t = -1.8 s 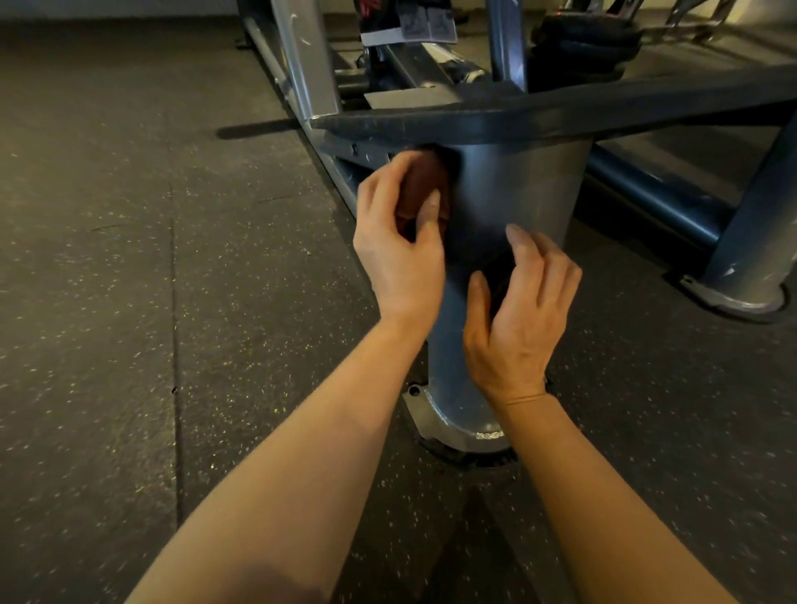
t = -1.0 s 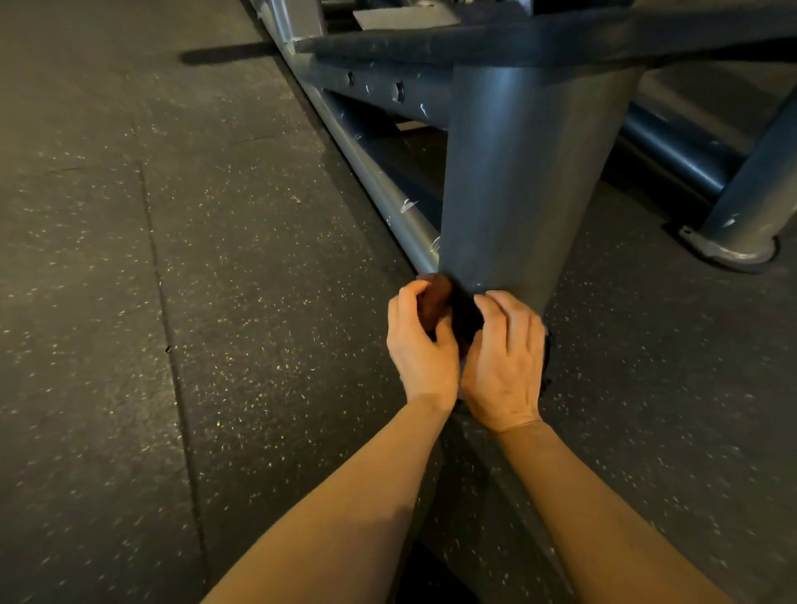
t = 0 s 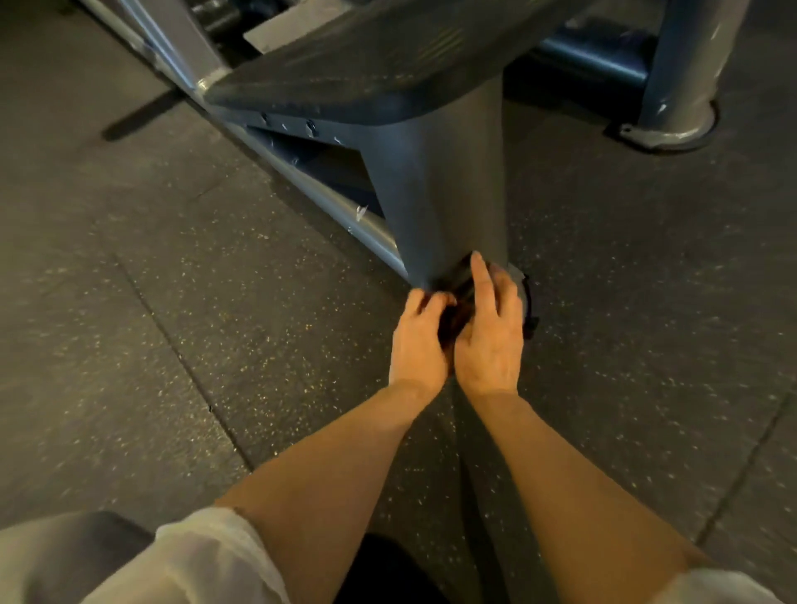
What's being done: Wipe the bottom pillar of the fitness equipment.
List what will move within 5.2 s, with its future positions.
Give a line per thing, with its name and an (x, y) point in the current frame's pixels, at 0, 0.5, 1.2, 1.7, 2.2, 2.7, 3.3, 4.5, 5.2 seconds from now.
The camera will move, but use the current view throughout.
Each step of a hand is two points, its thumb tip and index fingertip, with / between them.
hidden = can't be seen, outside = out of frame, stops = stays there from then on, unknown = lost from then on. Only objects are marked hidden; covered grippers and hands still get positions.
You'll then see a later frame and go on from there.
reddish-brown cleaning cloth: (453, 314) (419, 305) (325, 153) (319, 153) (321, 145) (317, 145) (310, 194) (286, 153) (271, 191)
left hand: (447, 319)/(449, 296) (416, 307)/(405, 288) (332, 171)/(315, 145) (331, 156)/(312, 139) (330, 145)/(313, 128) (327, 155)/(309, 134) (304, 193)/(295, 185) (288, 144)/(277, 134) (257, 190)/(255, 175)
right hand: (468, 306)/(478, 253) (485, 308)/(482, 270) (352, 206)/(365, 172) (374, 205)/(375, 168) (365, 210)/(367, 165) (369, 214)/(364, 172) (321, 187)/(330, 131) (338, 212)/(341, 145) (286, 227)/(297, 171)

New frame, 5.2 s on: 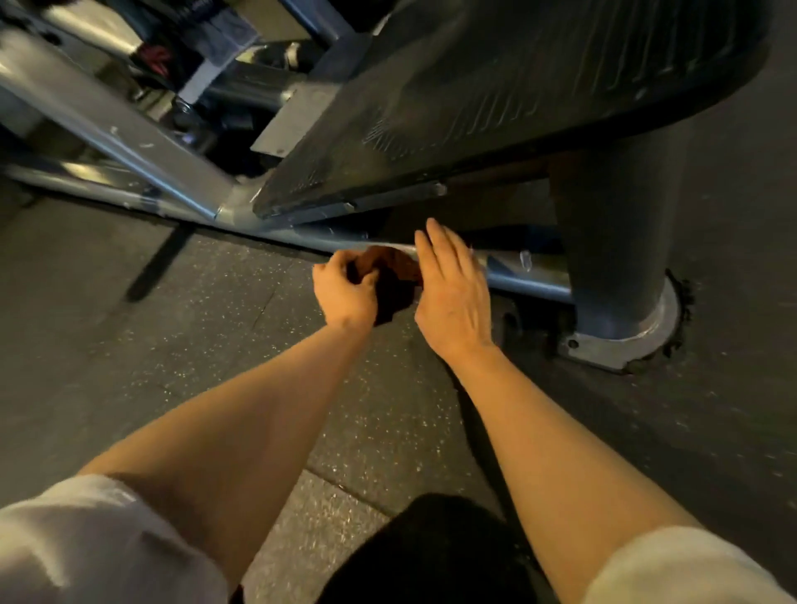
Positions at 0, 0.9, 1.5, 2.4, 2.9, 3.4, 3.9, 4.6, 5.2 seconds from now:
reddish-brown cleaning cloth: (385, 268) (335, 224) (289, 227) (397, 274) (406, 214) (450, 253) (527, 271) (541, 272) (467, 247)
left hand: (372, 273)/(363, 260) (346, 231)/(330, 212) (296, 234)/(283, 223) (396, 276)/(395, 264) (385, 235)/(377, 209) (421, 263)/(415, 233) (465, 307)/(454, 265) (450, 313)/(455, 266) (424, 292)/(429, 247)
right hand: (429, 294)/(425, 235) (395, 255)/(377, 199) (409, 257)/(392, 203) (407, 302)/(408, 254) (404, 235)/(410, 206) (452, 267)/(467, 248) (474, 268)/(512, 237) (518, 291)/(549, 249) (445, 273)/(460, 235)

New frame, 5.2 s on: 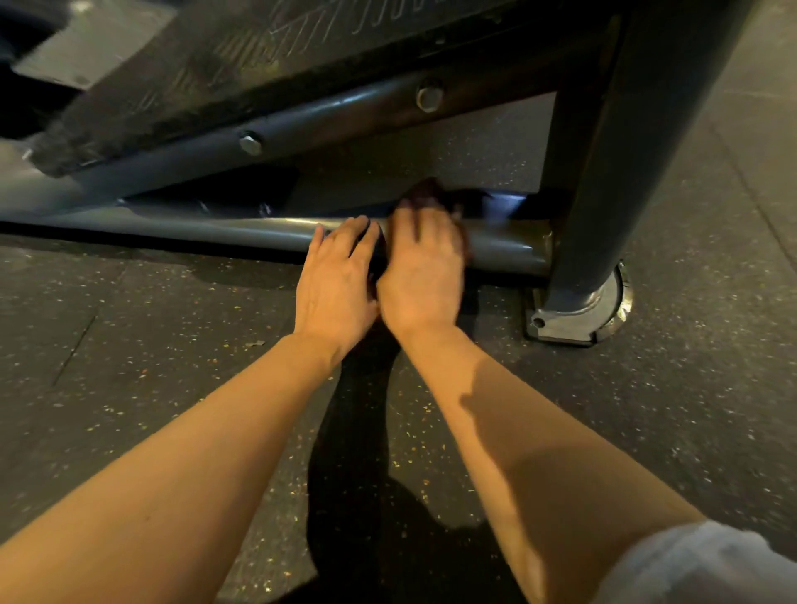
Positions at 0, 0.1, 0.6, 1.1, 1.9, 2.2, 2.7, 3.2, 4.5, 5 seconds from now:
reddish-brown cleaning cloth: (426, 214) (406, 214) (406, 215) (425, 215) (508, 219) (371, 214) (393, 223) (384, 222) (510, 234) (462, 232)
left hand: (369, 282)/(370, 219) (370, 285)/(370, 216) (371, 286)/(371, 214) (377, 284)/(373, 217) (381, 295)/(379, 224) (337, 292)/(321, 222) (350, 297)/(336, 218) (342, 291)/(335, 218) (426, 301)/(426, 219) (362, 304)/(351, 225)
right hand: (399, 251)/(413, 200) (380, 251)/(380, 199) (383, 251)/(378, 199) (407, 262)/(403, 201) (494, 239)/(510, 204) (355, 256)/(349, 196) (389, 263)/(383, 211) (375, 267)/(371, 216) (470, 277)/(501, 211) (433, 269)/(459, 197)

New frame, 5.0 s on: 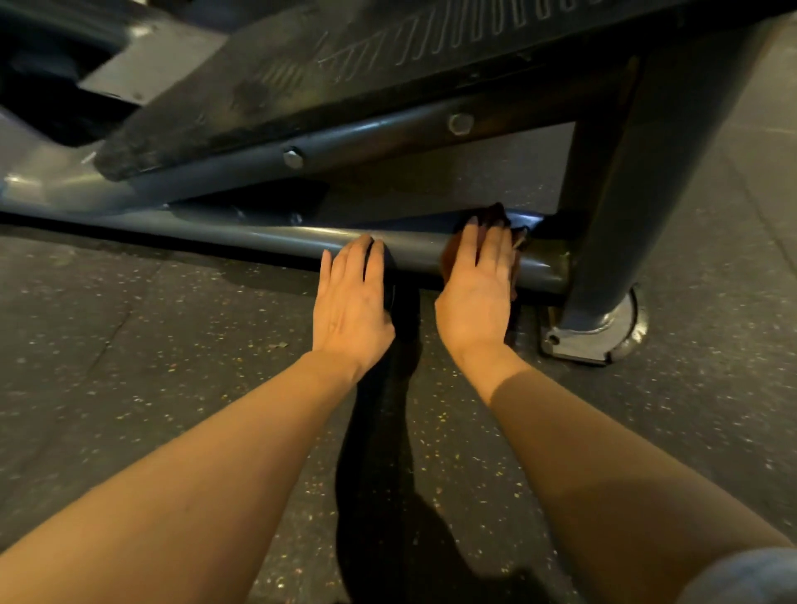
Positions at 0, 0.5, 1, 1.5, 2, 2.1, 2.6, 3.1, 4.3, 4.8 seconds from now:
reddish-brown cleaning cloth: (481, 247) (282, 239) (292, 225) (192, 236) (260, 230) (226, 223) (345, 239) (431, 245) (281, 258) (47, 208)
left hand: (382, 311)/(376, 235) (292, 243)/(282, 221) (303, 239)/(305, 206) (231, 269)/(215, 220) (290, 255)/(279, 215) (260, 241)/(239, 206) (371, 269)/(369, 227) (437, 267)/(445, 233) (284, 273)/(286, 258) (26, 204)/(4, 191)
right hand: (451, 281)/(479, 214) (289, 274)/(282, 208) (350, 265)/(359, 216) (328, 275)/(345, 213) (322, 272)/(338, 211) (344, 278)/(360, 211) (449, 322)/(475, 254) (454, 317)/(473, 241) (301, 287)/(295, 237) (68, 245)/(26, 172)

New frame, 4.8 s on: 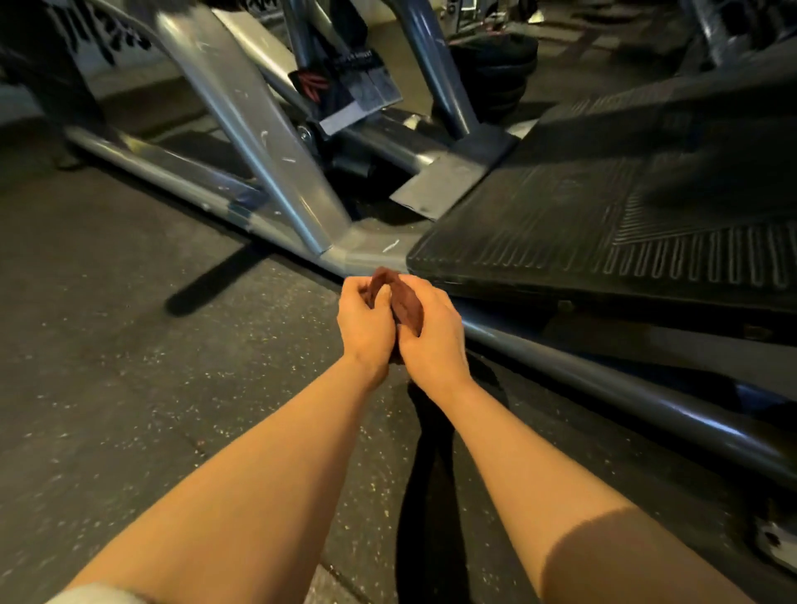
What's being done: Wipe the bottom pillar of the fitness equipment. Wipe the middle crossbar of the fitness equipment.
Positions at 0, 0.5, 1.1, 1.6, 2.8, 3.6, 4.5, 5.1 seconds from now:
reddish-brown cleaning cloth: (397, 300) (395, 227) (384, 231) (375, 243) (372, 228) (307, 167) (289, 153) (295, 142)
left hand: (382, 292)/(383, 286) (335, 251)/(346, 240) (347, 272)/(356, 245) (337, 269)/(356, 241) (305, 273)/(324, 236) (234, 177)/(246, 115) (224, 156)/(251, 117) (221, 158)/(252, 115)
right hand: (402, 328)/(397, 278) (400, 209)/(405, 207) (391, 243)/(390, 242) (383, 255)/(383, 250) (365, 260)/(377, 223) (290, 178)/(306, 147) (261, 175)/(282, 134) (285, 142)/(311, 112)

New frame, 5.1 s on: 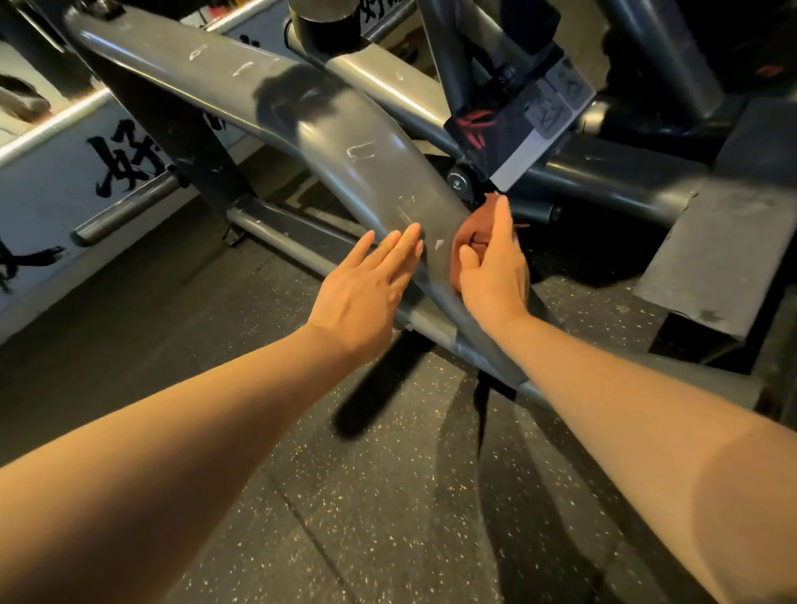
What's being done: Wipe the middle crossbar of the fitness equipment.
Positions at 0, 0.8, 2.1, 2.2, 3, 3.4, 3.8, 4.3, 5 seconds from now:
reddish-brown cleaning cloth: (482, 242) (438, 193) (354, 97) (359, 97) (316, 71) (323, 70) (358, 105) (474, 233) (652, 183)
left hand: (392, 297)/(428, 231) (346, 256)/(368, 177) (304, 213)/(317, 128) (297, 204)/(307, 122) (256, 196)/(275, 112) (272, 188)/(280, 111) (311, 203)/(311, 122) (409, 321)/(408, 248) (543, 281)/(573, 218)
right hand: (469, 245)/(504, 191) (419, 230)/(420, 174) (341, 133)/(326, 93) (348, 133)/(338, 88) (296, 100)/(289, 73) (303, 99)/(293, 74) (338, 167)/(323, 123) (453, 268)/(471, 219) (653, 187)/(651, 160)

